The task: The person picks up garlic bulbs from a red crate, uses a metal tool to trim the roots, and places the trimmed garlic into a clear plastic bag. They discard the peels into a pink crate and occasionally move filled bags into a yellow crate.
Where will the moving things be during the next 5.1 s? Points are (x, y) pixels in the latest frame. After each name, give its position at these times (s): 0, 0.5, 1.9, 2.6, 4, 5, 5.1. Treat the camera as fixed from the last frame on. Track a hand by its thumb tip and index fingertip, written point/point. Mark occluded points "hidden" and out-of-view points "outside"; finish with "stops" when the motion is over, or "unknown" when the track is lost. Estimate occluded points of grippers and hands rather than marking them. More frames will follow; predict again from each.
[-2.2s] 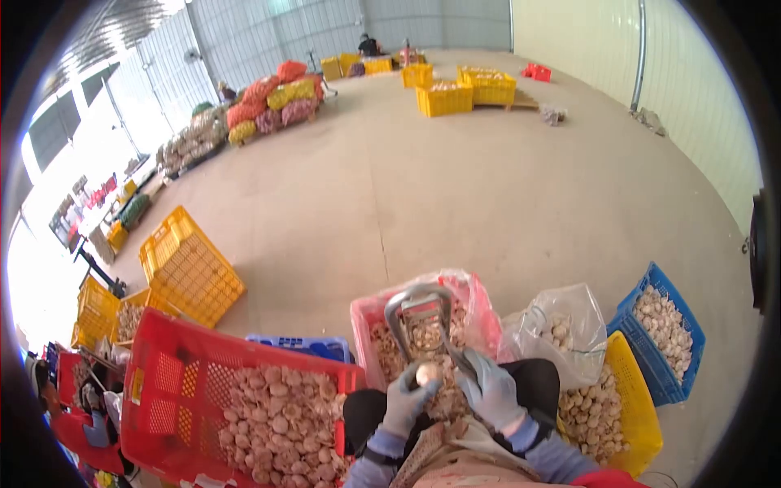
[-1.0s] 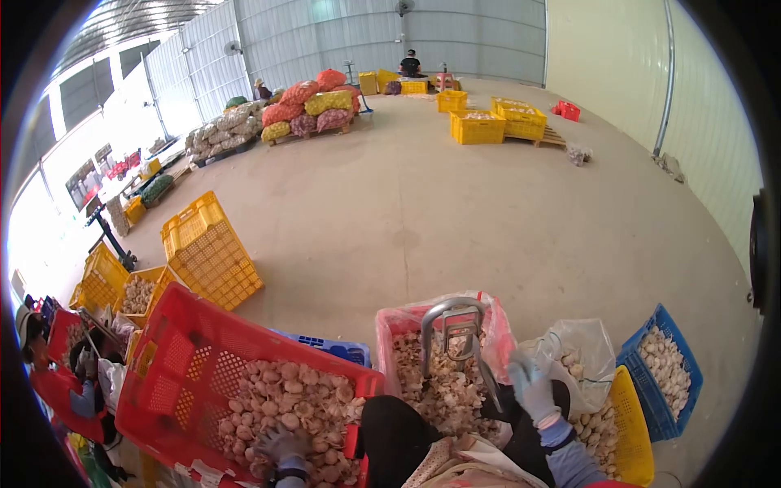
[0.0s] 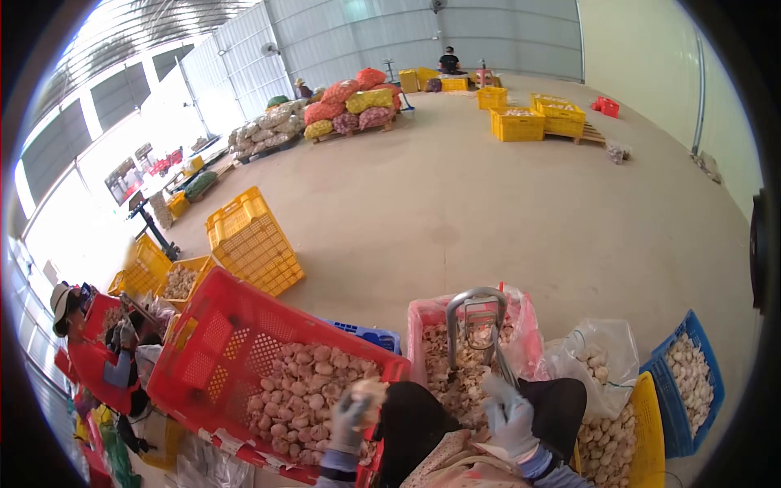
garlic bulb with loose skin: (370, 392) (484, 426) (457, 433) (456, 436) (449, 429) (469, 359) (469, 360)
pinkish garlic bulb: (367, 415) (443, 449) (461, 462) (457, 468) (457, 462) (462, 392) (461, 392)
left hand: (365, 396)/(368, 386) (447, 437)/(464, 418) (466, 438)/(463, 421) (468, 450)/(470, 441) (460, 443)/(457, 425) (476, 368)/(469, 352) (475, 366)/(472, 355)
right hand: (484, 405)/(491, 384) (490, 422)/(484, 424) (470, 427)/(468, 442) (466, 442)/(469, 446) (508, 413)/(504, 402) (505, 380)/(514, 374) (505, 381)/(515, 371)

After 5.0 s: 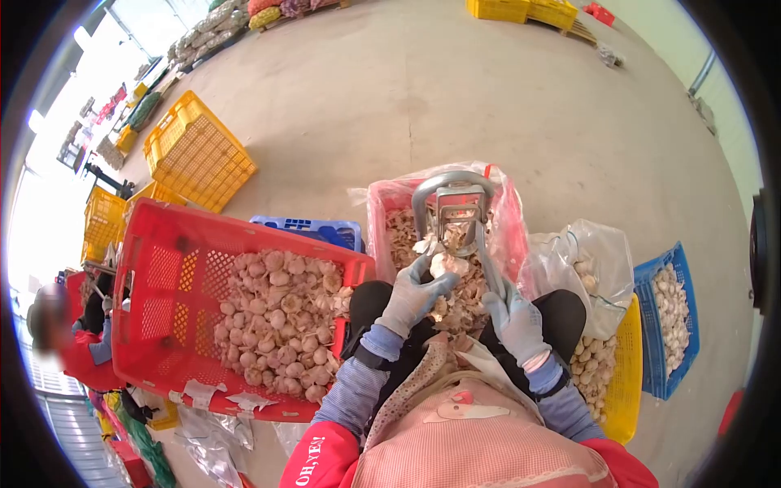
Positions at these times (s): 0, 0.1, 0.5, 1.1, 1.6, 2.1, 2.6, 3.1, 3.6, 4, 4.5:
garlic bulb with loose skin: (444, 265) (444, 266) (437, 299) (444, 314) (444, 276) (456, 295) hidden hidden hidden hidden hidden
pinkish garlic bulb: (437, 307) (436, 309) hidden hidden hidden (441, 320) (431, 345) (444, 342) (443, 345) (418, 325) (449, 269)
metal garlic cutter lever: (489, 266) (490, 267) (487, 265) (491, 280) (493, 268) (492, 267) (489, 284) (489, 284) (489, 284) (491, 261) (495, 265)
left hand: (453, 278)/(443, 254) (451, 276)/(447, 259) (443, 317)/(431, 286) (450, 333)/(436, 297) (459, 294)/(437, 255) (469, 318)/(457, 275) (423, 313)/(435, 303) (438, 345)/(447, 309) (425, 343)/(438, 327) (425, 335)/(412, 300) (450, 280)/(436, 253)
right hand: (490, 296)/(500, 285) (490, 297)/(502, 283) (476, 314)/(488, 287) (451, 327)/(458, 295) (494, 302)/(491, 302) (497, 309)/(517, 271) (594, 343)/(604, 323) (456, 352)/(458, 329) (458, 332)/(453, 333) (493, 288)/(499, 272) (496, 305)/(495, 299)

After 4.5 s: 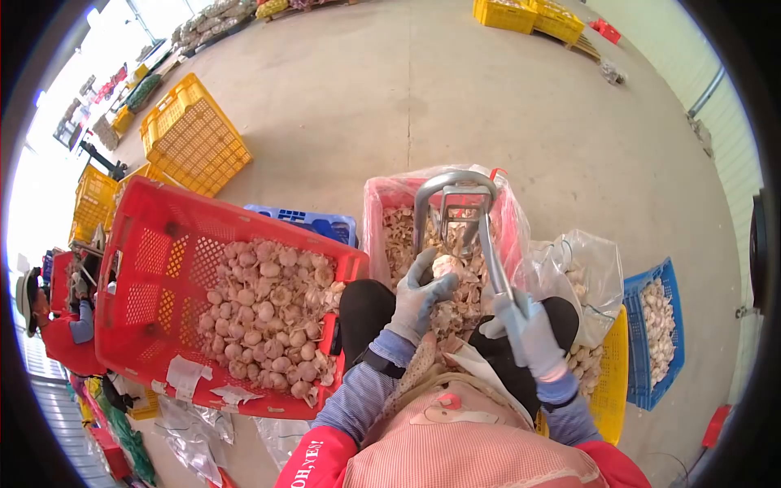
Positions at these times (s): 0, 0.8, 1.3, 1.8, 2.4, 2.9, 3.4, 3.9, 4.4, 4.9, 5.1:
pinkish garlic bulb: (447, 268) (469, 351) (481, 352) (475, 346) (463, 357) (436, 308) (454, 265) (455, 264) (468, 316) (494, 335) (474, 353)
metal garlic cutter lever: (494, 266) (491, 289) (491, 289) (491, 289) (491, 289) (487, 269) (492, 271) (482, 268) (490, 281) stops
left hand: (448, 279)/(434, 252) (456, 365)/(468, 329) (469, 346)/(469, 347) (483, 365)/(476, 348) (473, 371)/(470, 343) (428, 322)/(422, 292) (456, 279)/(436, 242) (461, 275)/(439, 249) (466, 323)/(459, 301) (457, 355)/(453, 348) (473, 375)/(461, 334)
right hand: (494, 305)/(492, 300) (473, 347)/(463, 352) (489, 330)/(464, 353) (488, 329)/(475, 339) (473, 337)/(473, 347) (487, 285)/(501, 269) (491, 301)/(488, 302) (477, 296)/(491, 278) (463, 325)/(467, 300) (503, 317)/(483, 314) (483, 336)/(468, 324)

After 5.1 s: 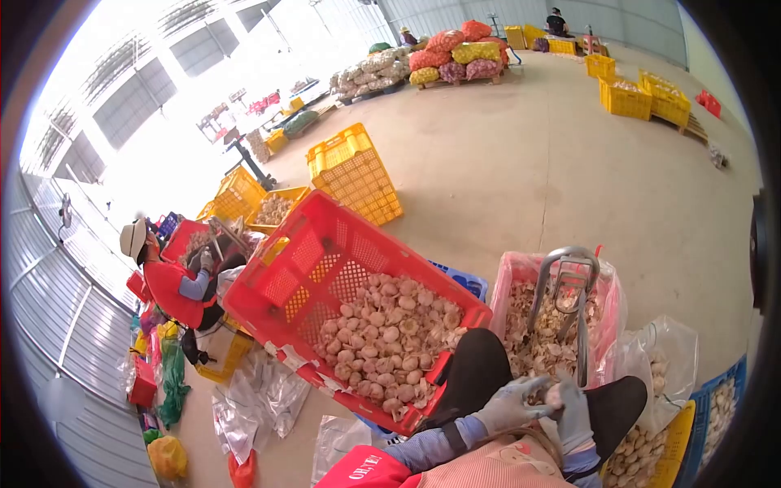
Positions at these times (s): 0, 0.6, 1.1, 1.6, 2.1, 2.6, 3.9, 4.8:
long-stemmed garlic bulb: hidden hidden hidden hidden hidden (476, 314) (555, 350) (554, 396)
pale garlic bulb: hidden hidden hidden (369, 330) (408, 334) (471, 337) (544, 370) hidden
left hand: (549, 411)/(550, 377) (460, 352)/(458, 339) (387, 330)/(382, 315) (355, 315)/(363, 318) (386, 318)/(372, 312) (466, 324)/(477, 300) (550, 352)/(554, 346) (536, 416)/(543, 387)
right hand: (566, 383)/(557, 374) (690, 352)/(688, 352) (635, 370)/(642, 365) (649, 388)/(655, 380) (646, 355)/(659, 342) (573, 370)/(572, 368) (567, 367)/(577, 348) (564, 386)/(551, 392)

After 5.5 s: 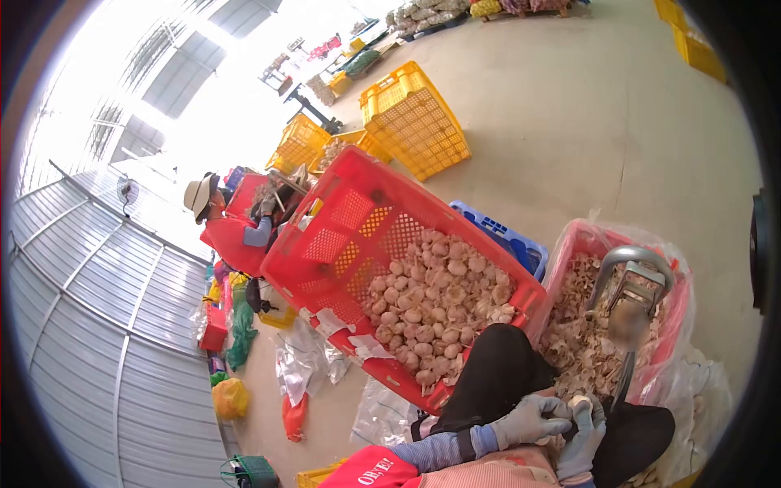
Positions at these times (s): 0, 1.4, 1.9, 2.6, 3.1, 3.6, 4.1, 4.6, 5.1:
long-stemmed garlic bulb: (578, 404) (538, 434) (546, 414) (542, 409) (528, 445) (535, 409) (561, 371) (590, 350) (582, 347)
pale garlic bulb: hidden hidden hidden hidden (505, 454) (513, 430) (541, 396) (551, 385) (561, 373)
metal garlic cutter lever: (625, 376) (625, 376) (625, 376) (625, 376) (625, 376) (625, 376) (628, 382) (635, 374) (630, 355)
left hand: (564, 425)/(564, 423) (539, 448)/(546, 431) (543, 430)/(558, 396) (546, 421)/(557, 396) (533, 443)/(534, 446) (532, 417)/(552, 403) (562, 373)/(568, 365) (592, 366)/(598, 336) (581, 363)/(588, 330)
right hand: (586, 398)/(582, 397) (575, 424)/(560, 431) (585, 405)/(570, 416) (564, 412)/(562, 412) (541, 445)/(539, 441) (635, 415)/(637, 406) (634, 402)/(610, 400) (637, 403)/(621, 398) (611, 395)/(634, 371)

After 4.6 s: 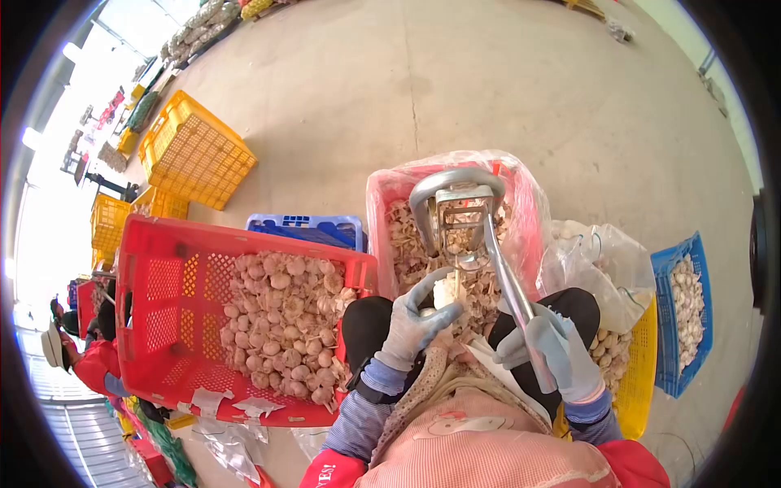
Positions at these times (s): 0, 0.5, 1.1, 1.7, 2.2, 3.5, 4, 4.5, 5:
long-stemmed garlic bulb: (448, 293) (436, 294) (472, 348) (554, 316) hidden hidden hidden hidden hidden
pale garlic bulb: (431, 345) (432, 330) (440, 377) (430, 353) (437, 335) (460, 277) (466, 330) (480, 351) (487, 358)
metal garlic cutter lever: (512, 290) (495, 274) (502, 287) (502, 287) (502, 287) (502, 286) (494, 274) stops
left hand: (460, 307)/(448, 274) (446, 311)/(434, 275) (457, 352)/(459, 332) (425, 318)/(439, 317) (422, 339)/(435, 310) (463, 290)/(451, 267) (459, 323)/(465, 321) (474, 358)/(474, 340) (471, 363)/(467, 337)
right hand: (535, 319)/(513, 320) (499, 322)/(510, 288) (474, 353)/(468, 336) (563, 322)/(559, 292) (621, 272)/(621, 257) (499, 322)/(500, 312) (483, 346)/(496, 310) (497, 355)/(484, 347) (513, 354)/(484, 361)

